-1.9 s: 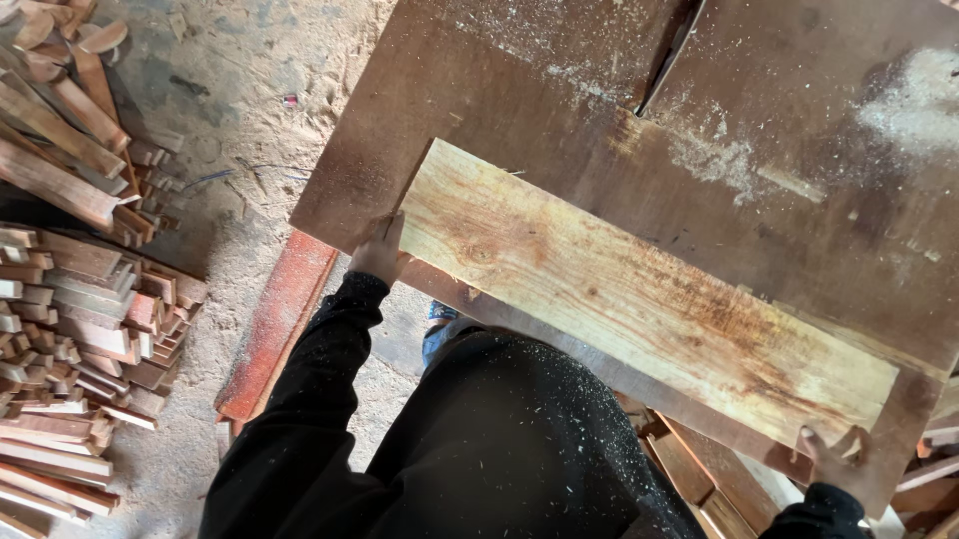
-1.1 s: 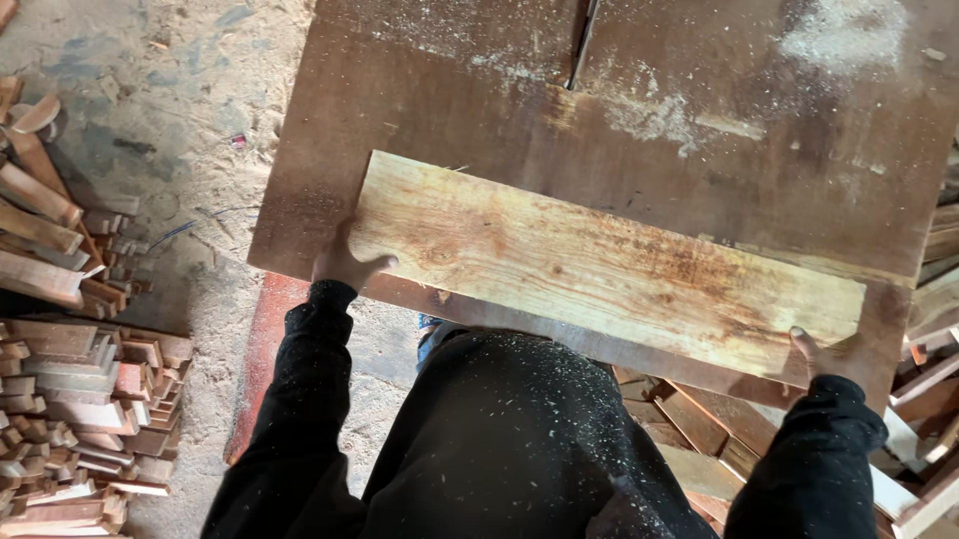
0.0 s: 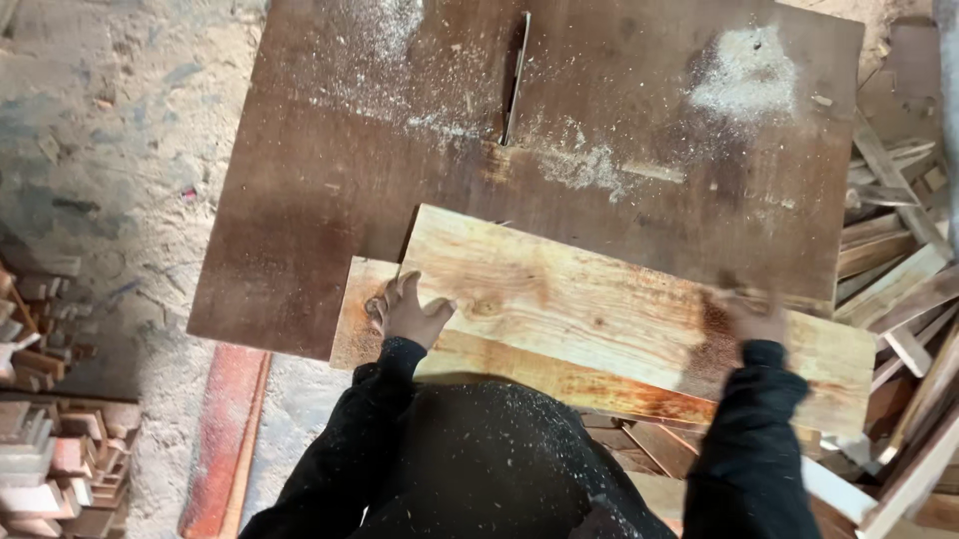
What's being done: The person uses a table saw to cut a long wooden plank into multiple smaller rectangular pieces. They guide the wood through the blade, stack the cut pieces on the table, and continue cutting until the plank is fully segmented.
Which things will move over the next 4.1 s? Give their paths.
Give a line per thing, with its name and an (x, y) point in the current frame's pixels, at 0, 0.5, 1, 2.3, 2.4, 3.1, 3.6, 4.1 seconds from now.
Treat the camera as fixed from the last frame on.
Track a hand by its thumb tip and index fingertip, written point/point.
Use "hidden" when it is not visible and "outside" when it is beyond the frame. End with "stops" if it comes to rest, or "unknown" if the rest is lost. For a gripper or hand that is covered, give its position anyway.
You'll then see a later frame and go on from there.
long pale wooden plank: (637, 319) (635, 299) (655, 308) (661, 325) (661, 330) (668, 306) (659, 271) (659, 278)
left hand: (447, 308)/(408, 273) (444, 317)/(419, 272) (453, 308)/(434, 266) (436, 333)/(434, 279) (437, 334)/(436, 280) (446, 323)/(440, 269) (450, 303)/(434, 253) (453, 308)/(435, 251)
right hand: (723, 293)/(760, 271) (611, 360)/(623, 296) (622, 359)/(636, 296) (586, 368)/(605, 302) (590, 369)/(604, 303) (603, 306)/(632, 266) (625, 277)/(652, 215) (585, 344)/(609, 272)

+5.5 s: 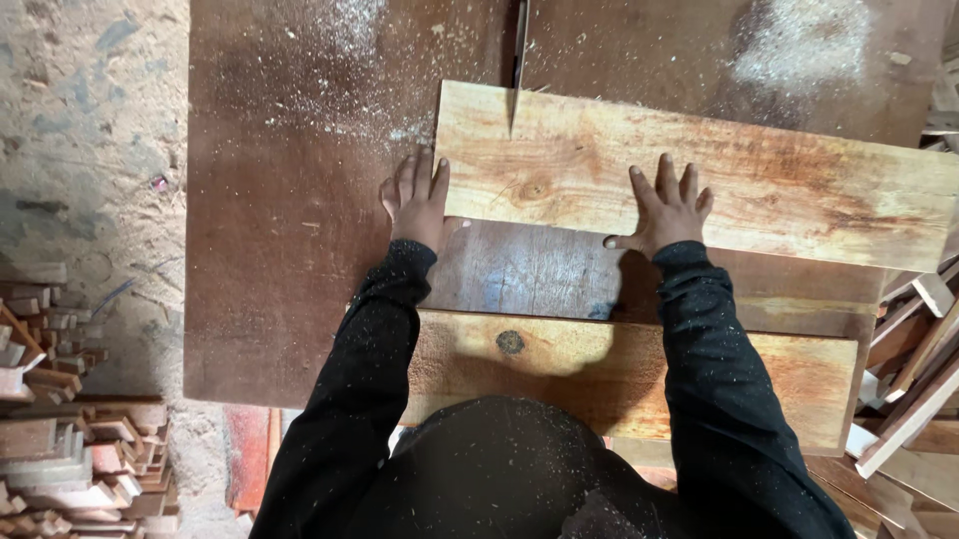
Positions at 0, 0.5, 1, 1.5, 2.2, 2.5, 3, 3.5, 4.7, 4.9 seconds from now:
long pale wooden plank: (692, 178) (695, 142) (688, 115) (782, 166) (738, 276) (673, 283) (669, 269) (669, 242) (675, 135) (679, 115)
small rectangular wood piece: hidden hidden hidden (363, 123) (284, 253) (269, 254) stops
left hand: (463, 226)/(444, 166) (465, 196)/(460, 140) (459, 160)/(452, 104) (369, 193)/(346, 137) (320, 286)/(288, 265) (474, 310)/(456, 251) (476, 305)/(460, 237) (472, 283)/(455, 216) (470, 198)/(457, 120) (469, 178)/(455, 97)
right hand: (603, 255)/(629, 171) (592, 222)/(620, 137) (589, 191)/(617, 101) (690, 140)/(756, 60) (644, 262)/(690, 190) (576, 268)/(617, 198) (575, 323)/(601, 251) (579, 298)/(600, 224) (588, 218)/(608, 128) (589, 200)/(612, 109)

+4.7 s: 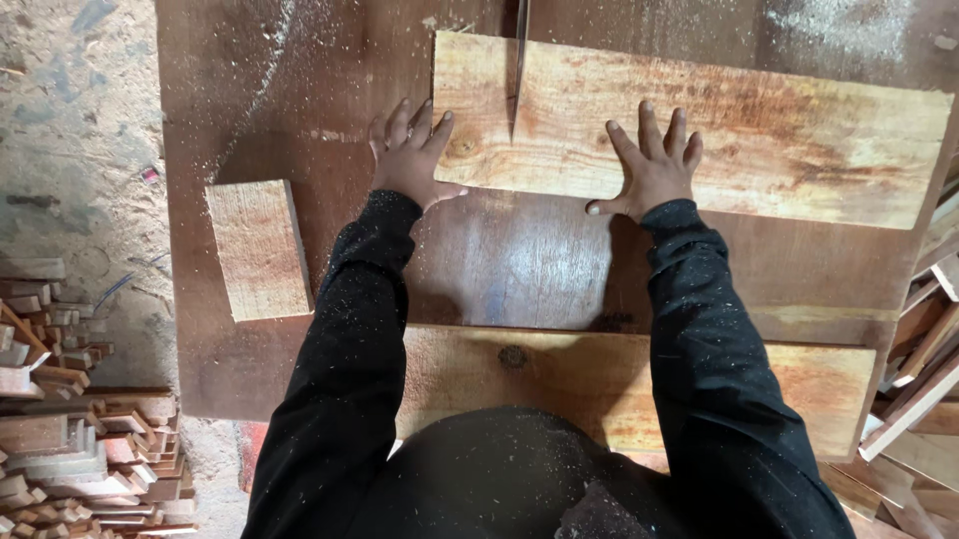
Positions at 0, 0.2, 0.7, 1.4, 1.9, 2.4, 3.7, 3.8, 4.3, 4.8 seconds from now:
long pale wooden plank: (683, 132) (688, 110) (815, 108) (766, 239) (638, 306) (640, 284) (639, 188) (640, 177) (652, 158) (746, 217)
small rectangular wood piece: hidden hidden (398, 77) (295, 222) (251, 304) stops
left hand: (463, 197)/(448, 114) (462, 177)/(445, 91) (396, 171)/(366, 79) (365, 263)/(284, 207) (467, 331)/(455, 264) (462, 322)/(451, 254) (462, 252)/(446, 171) (462, 241)/(447, 158) (459, 224)/(445, 135) (413, 254)/(399, 171)
right hand: (587, 219)/(611, 122) (589, 200)/(616, 100) (677, 134)/(733, 67) (668, 228)/(727, 150) (543, 301)/(583, 228) (555, 337)/(580, 259) (565, 266)/(580, 170) (566, 254)/(582, 155) (573, 237)/(592, 135) (638, 202)/(714, 129)

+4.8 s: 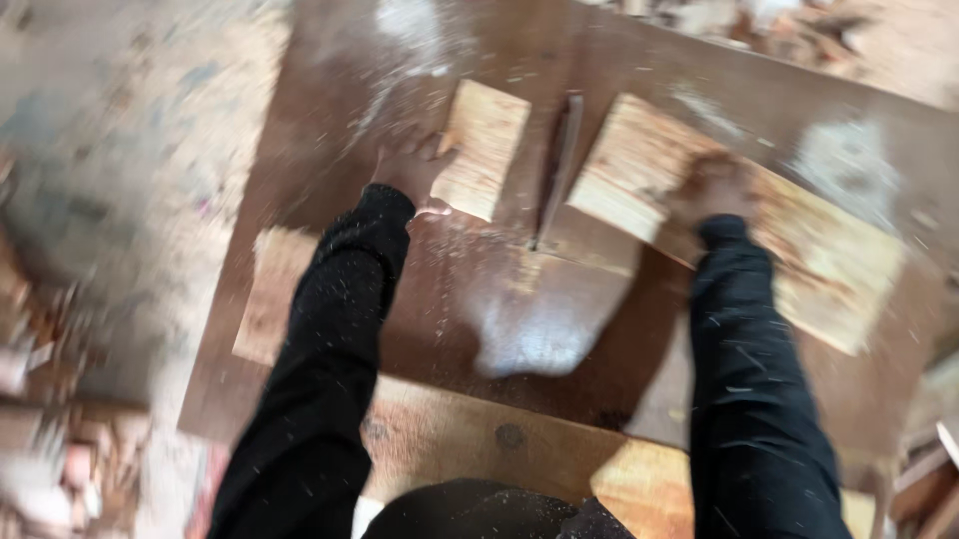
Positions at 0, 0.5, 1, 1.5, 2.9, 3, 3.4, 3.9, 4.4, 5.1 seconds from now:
long pale wooden plank: (734, 222) (700, 277) (694, 304) (715, 367) (634, 331) (630, 321) (623, 299) (629, 260) (639, 209) (660, 176)
small rectangular wood piece: (481, 150) (487, 198) (376, 234) (331, 265) stops
left hand: (453, 215)/(459, 142) (518, 251)/(475, 205) (402, 273)/(366, 225) (557, 360)/(544, 314) (483, 359)/(491, 285) (481, 353)/(489, 279) (479, 335)/(485, 264) (486, 298)/(494, 224) (497, 247)/(508, 174) (504, 212)/(512, 139)
right hand: (645, 200)/(704, 156) (665, 280)/(708, 221) (638, 300)/(680, 237) (649, 334)/(676, 292) (596, 388)/(645, 323) (593, 385)/(643, 318) (591, 367)/(637, 299) (599, 326)/(645, 259) (606, 275)/(654, 209) (615, 239)/(665, 172)

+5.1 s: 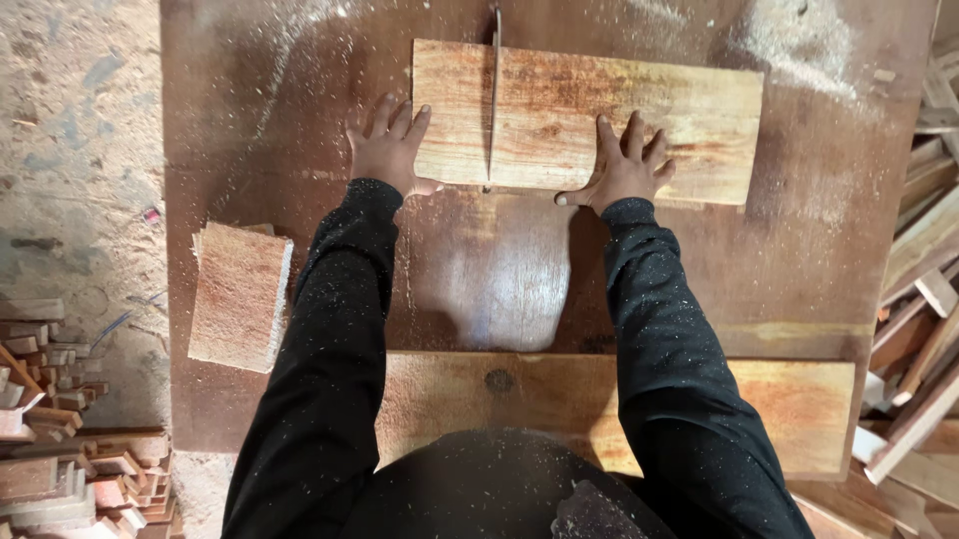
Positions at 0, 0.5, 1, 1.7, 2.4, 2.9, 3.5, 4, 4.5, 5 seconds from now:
long pale wooden plank: (599, 123) (655, 112) (698, 215) (686, 270) (686, 262) (691, 264) (694, 259) (612, 266) (558, 295) (565, 283)
small rectangular wood piece: (453, 112) (345, 99) (377, 190) (275, 278) (253, 271) (245, 272) (255, 348) (252, 385) (227, 439) (227, 439)
left hand: (434, 197)/(423, 109) (392, 163)/(301, 90) (406, 268)/(323, 209) (332, 300)/(227, 249) (306, 281)/(211, 230) (252, 257)/(217, 267) (259, 340)/(236, 353) (271, 362)/(213, 360) (469, 339)/(446, 294) (461, 344)/(448, 285)
right hand: (560, 205)/(606, 115) (658, 107)/(719, 60) (683, 220)/(740, 157) (668, 263)/(705, 211) (665, 245)/(699, 209) (662, 247)/(697, 207) (665, 250)/(699, 205) (585, 259)/(624, 202) (533, 351)/(566, 286) (529, 349)/(567, 272)

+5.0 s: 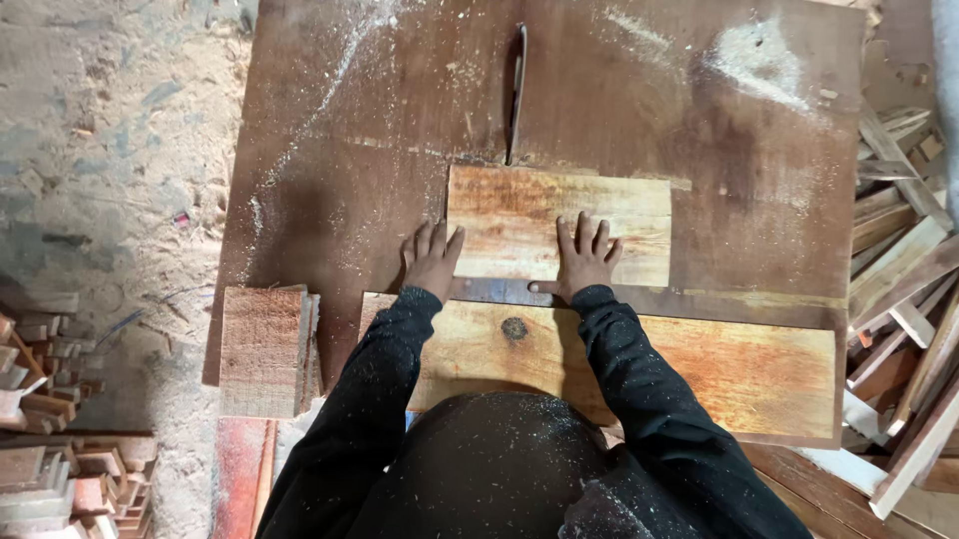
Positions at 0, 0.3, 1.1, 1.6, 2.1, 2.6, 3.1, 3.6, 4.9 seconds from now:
long pale wooden plank: (559, 226) (552, 221) (554, 154) (553, 120) (624, 95) (591, 233) (533, 264) (526, 249) (525, 136)
small reddish wood piece: hidden hidden hidden hidden (433, 69) (332, 191) (314, 223) stops
left hand: (466, 284)/(457, 227) (459, 271)/(454, 217) (464, 216)/(454, 155) (462, 180)/(455, 120) (430, 133)/(411, 76) (358, 207)/(317, 190) (462, 325)/(459, 255) (454, 306)/(447, 242) (463, 201)/(446, 133)
right hand: (527, 289)/(560, 219) (525, 283)/(554, 213) (528, 221)/(556, 148) (526, 185)/(553, 114) (552, 143)/(597, 82) (532, 288)/(559, 228) (517, 333)/(533, 264) (517, 321)/(535, 252) (520, 213)/(533, 142)

